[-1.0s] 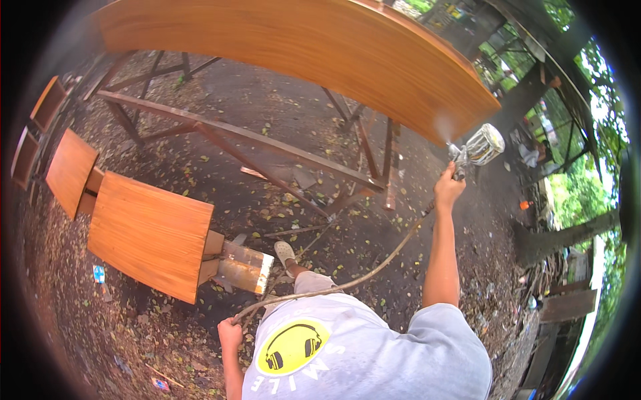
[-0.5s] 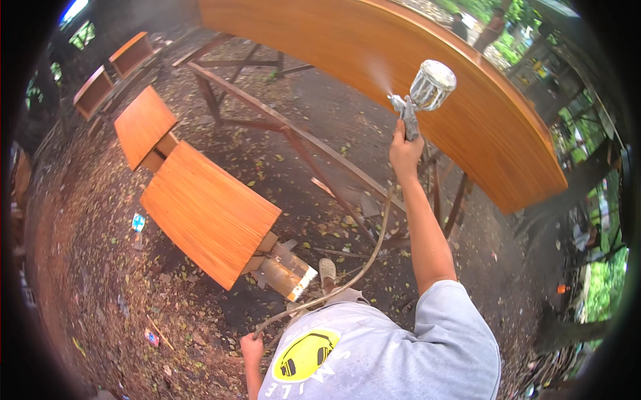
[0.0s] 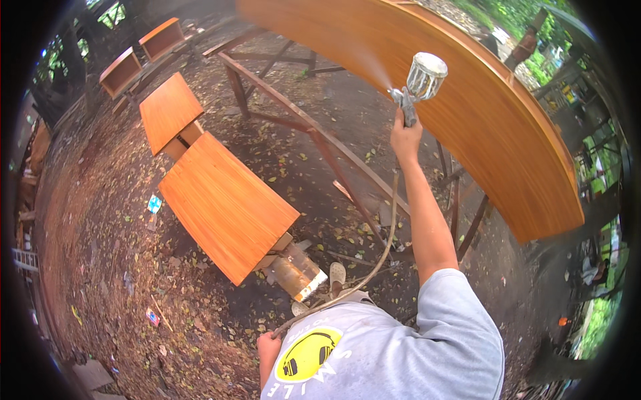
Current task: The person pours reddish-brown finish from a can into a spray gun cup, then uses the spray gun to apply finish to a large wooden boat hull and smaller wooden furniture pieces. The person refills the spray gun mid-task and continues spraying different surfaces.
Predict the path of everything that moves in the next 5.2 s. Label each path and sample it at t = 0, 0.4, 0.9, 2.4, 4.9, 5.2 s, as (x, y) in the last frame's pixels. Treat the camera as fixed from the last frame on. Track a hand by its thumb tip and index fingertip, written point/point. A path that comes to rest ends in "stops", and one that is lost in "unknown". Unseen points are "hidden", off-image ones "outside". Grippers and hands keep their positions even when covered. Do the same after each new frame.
silver spray gun with cup: (412, 93) (495, 197) (533, 303) (450, 150) (412, 31) (503, 7)
tan air hose: (374, 271) (386, 320) (385, 343) (379, 299) (395, 244) (436, 211)
left hand: (278, 333)/(277, 337) (271, 316)/(267, 322) (279, 308)/(273, 311) (273, 327)/(269, 328) (300, 321)/(293, 320) (319, 303)/(312, 304)
right hand: (401, 111)/(401, 109) (475, 214)/(475, 211) (518, 300)/(515, 300) (434, 166)/(434, 166) (408, 53)/(404, 67) (495, 10)/(492, 16)

